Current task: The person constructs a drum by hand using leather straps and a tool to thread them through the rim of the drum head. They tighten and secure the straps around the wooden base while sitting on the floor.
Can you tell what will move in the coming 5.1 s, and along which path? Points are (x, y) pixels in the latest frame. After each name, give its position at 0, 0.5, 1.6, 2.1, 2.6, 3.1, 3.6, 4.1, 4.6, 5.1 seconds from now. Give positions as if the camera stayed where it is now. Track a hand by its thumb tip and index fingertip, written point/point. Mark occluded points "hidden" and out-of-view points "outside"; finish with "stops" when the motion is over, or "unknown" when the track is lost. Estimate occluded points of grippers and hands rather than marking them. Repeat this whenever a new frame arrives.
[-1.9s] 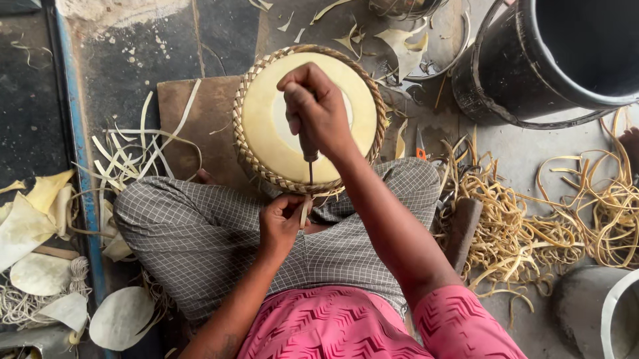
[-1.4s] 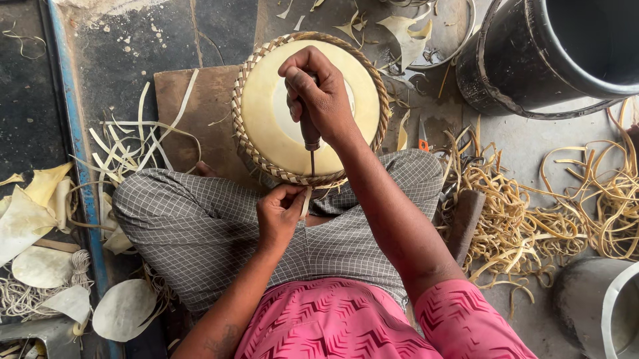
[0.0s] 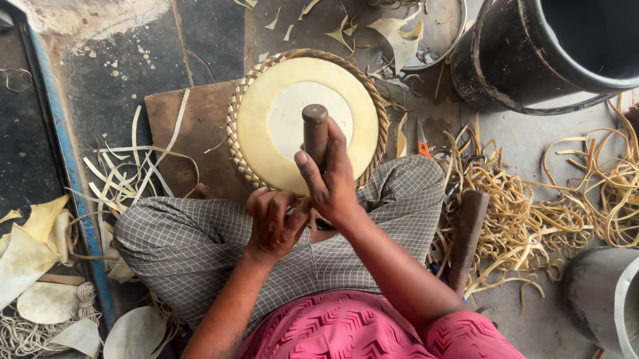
wooden-handled awl: (316, 145) (436, 32) (333, 270) (333, 270) (333, 270) (413, 195) (387, 147) (387, 132) (397, 209) (348, 246)
pale leather strap: hidden hidden (353, 206) (356, 162) (347, 159) stops
left hand: (312, 209)/(314, 195) (322, 213)/(326, 204) (322, 203)/(312, 203) (327, 203)/(319, 197) (330, 206)/(323, 199) (326, 212)/(318, 202) (328, 209)/(317, 202) (331, 209)/(320, 203) (326, 207)/(318, 206) (324, 189)/(314, 180)
right hand: (299, 154)/(320, 114) (453, 33)/(409, 59) (323, 197)/(321, 187) (372, 134)/(369, 141) (368, 242)/(348, 237) (398, 210)/(402, 177) (401, 143)/(428, 107) (381, 123)/(397, 103) (394, 231)/(373, 202) (352, 261)/(346, 233)

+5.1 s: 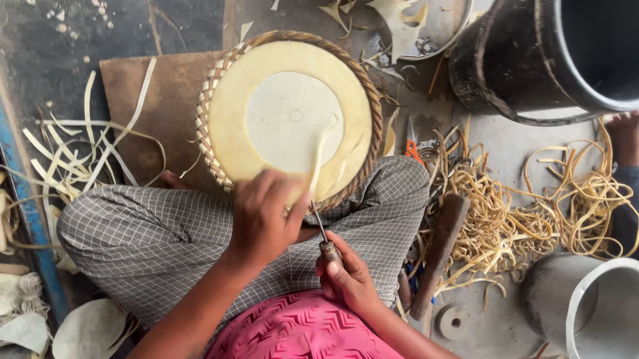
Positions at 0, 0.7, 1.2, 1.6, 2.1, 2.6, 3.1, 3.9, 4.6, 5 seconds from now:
wooden-handled awl: (329, 249) (331, 267) (331, 267) (331, 267) (326, 254) (333, 270) (350, 282) (350, 282) (469, 243) (391, 172)
pale leather strap: (318, 163) (330, 229) (324, 224) (303, 215) (300, 203) (308, 214) (314, 223) (312, 225) (318, 226) (318, 226)
left hand: (309, 195)/(299, 185) (326, 226)/(331, 215) (334, 255)/(330, 252) (308, 200)/(300, 203) (304, 187)/(288, 193) (322, 190)/(305, 191) (290, 213)/(297, 200) (303, 217)/(296, 206) (305, 218)/(294, 206) (309, 215)/(293, 206)
right hand: (331, 266)/(327, 234) (340, 249)/(336, 253) (339, 253)/(340, 248) (347, 237)/(344, 235) (320, 242)/(310, 234) (327, 247)/(315, 241) (328, 255)/(332, 257) (347, 237)/(335, 245) (475, 251)/(490, 209) (426, 155)/(443, 134)

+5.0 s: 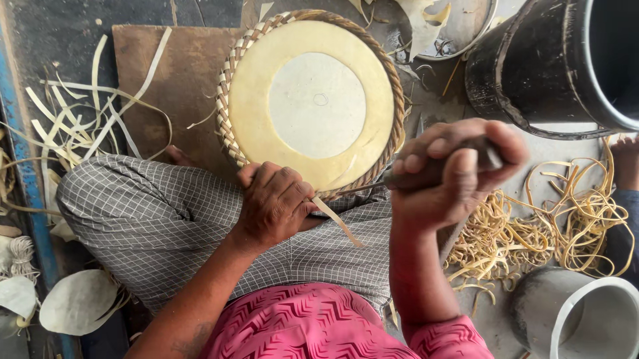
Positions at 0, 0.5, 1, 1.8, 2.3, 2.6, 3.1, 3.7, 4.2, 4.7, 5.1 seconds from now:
drum with braided rim: (310, 104) (308, 99) (310, 100) (320, 114) (306, 106) (295, 100) (307, 98) stops
wooden-handled awl: (429, 172) (404, 150) (402, 217) hidden hidden hidden (362, 252) (338, 239) (360, 255) (395, 289) (395, 289)
pale leather strap: (349, 166) (349, 166) (349, 166) hidden hidden hidden (336, 196) (332, 190) (344, 190) (337, 218) (338, 217)
left hand: (324, 205)/(309, 194) (327, 203)/(308, 195) (318, 198)/(307, 193) (340, 181)/(344, 159) unknown
right hand: (469, 157)/(489, 137) (452, 150)/(416, 156) (396, 235)/(382, 209) (330, 251)/(325, 226) (341, 236)/(329, 222) (343, 219)/(330, 210) (337, 231)/(344, 195) (316, 235)/(311, 210) (337, 255)/(321, 227) (335, 238)/(335, 237) (342, 230)/(336, 244)

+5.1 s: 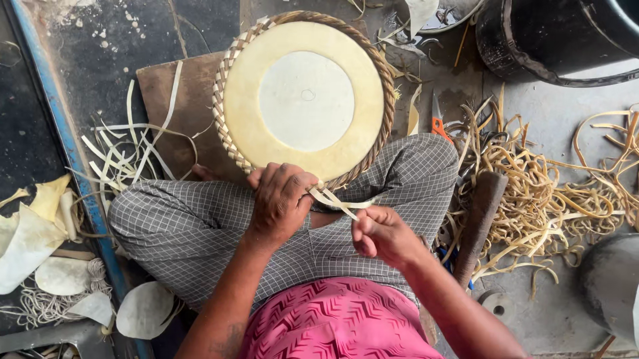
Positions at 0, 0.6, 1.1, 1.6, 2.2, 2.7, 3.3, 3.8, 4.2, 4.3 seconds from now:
drum with braided rim: (304, 102) (304, 105) (287, 90) (273, 87) (266, 85) (275, 90) (295, 111) (296, 115) stops
wooden-handled awl: (394, 262) (394, 262) (376, 208) (316, 142) (310, 147) (323, 159) (334, 213) stops
pale leather strap: (339, 203) (345, 208) (229, 12) (213, 1) (213, 1) (213, 1) (317, 215) (319, 173) (303, 181) (302, 185)
pale leather strap: (344, 205) (334, 209) (253, 47) (259, 15) stops
left hand: (311, 192)/(314, 179) (313, 186)/(317, 183) (283, 65)/(263, 74) (266, 57)/(253, 66) (275, 67)/(266, 75) (294, 97)/(288, 95) (325, 166)/(323, 164) (324, 168)/(323, 159) (329, 172)/(322, 164) (326, 166)/(317, 162)
right hand: (359, 220)/(356, 235) (383, 244)/(383, 238) (381, 220)/(374, 192) (332, 159)/(332, 119) (330, 152)/(327, 123) (318, 177)/(330, 132) (355, 210)/(344, 206) (347, 163)/(340, 147) (344, 176)/(357, 147) (352, 186)/(368, 167)

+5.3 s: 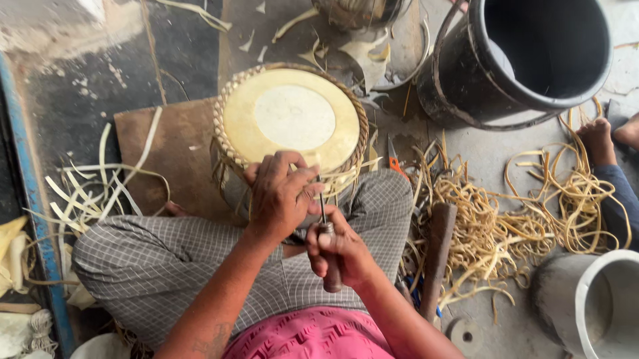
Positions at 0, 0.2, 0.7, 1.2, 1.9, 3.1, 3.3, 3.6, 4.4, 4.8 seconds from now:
drum with braided rim: (290, 138) (289, 142) (293, 143) (293, 130) (283, 119) (283, 117) (281, 120) (285, 126) (288, 143) (285, 141)
wooden-handled awl: (329, 249) (347, 254) (354, 280) (354, 280) (370, 228) (342, 201) (318, 206) (327, 226) stops
pale leather strap: (321, 179) (320, 185) (326, 191) (329, 189) (307, 218) stops
pale leather strap: (273, 60) (273, 60) (273, 60) (273, 60) (273, 60) (273, 60) (299, 117) (333, 191) (316, 192) (315, 196)
left hand: (320, 188)/(314, 175) (318, 185)/(314, 176) (313, 190)/(311, 174) (312, 188)/(314, 171) (303, 134)/(295, 135) (319, 155)/(294, 140) (311, 151)/(299, 144) (311, 183)/(317, 179) (322, 196)/(309, 192) (313, 189)/(305, 188)
right hand: (315, 237)/(326, 221) (338, 260)/(341, 250) (329, 206)/(333, 205) (326, 218)/(335, 217) (367, 245)/(363, 219) (334, 207)/(336, 167) (316, 216)/(322, 172) (340, 208)/(335, 206) (324, 198)/(312, 177) (328, 225)/(339, 213)

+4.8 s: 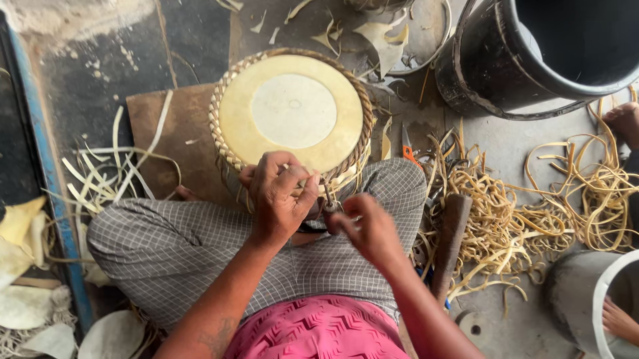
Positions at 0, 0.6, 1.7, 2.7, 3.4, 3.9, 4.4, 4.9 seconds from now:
drum with braided rim: (291, 128) (289, 127) (293, 122) (295, 126) (280, 125) (271, 112) (278, 126) (275, 134)
wooden-handled awl: (332, 215) (319, 222) (362, 279) (361, 252) (366, 145) (300, 147) (289, 160) (297, 155)
pale leather strap: (309, 212) (309, 212) (309, 212) (309, 212) (309, 212) (309, 212) (309, 212) (296, 225)
pale leather strap: (319, 187) (303, 186) (319, 209) stops
left hand: (319, 179)/(310, 178) (321, 178)/(310, 179) (322, 178)/(322, 172) (310, 198)/(309, 184) (285, 179)/(286, 168) (280, 173)/(282, 159) (275, 172)/(277, 161) (300, 224)/(296, 227)
right hand: (334, 215)/(345, 202) (306, 237)/(325, 232) (347, 276)/(350, 258) (357, 255)/(360, 231) (410, 116)/(393, 109) (305, 139)/(313, 121) (284, 132)/(286, 125) (303, 124)/(297, 110)

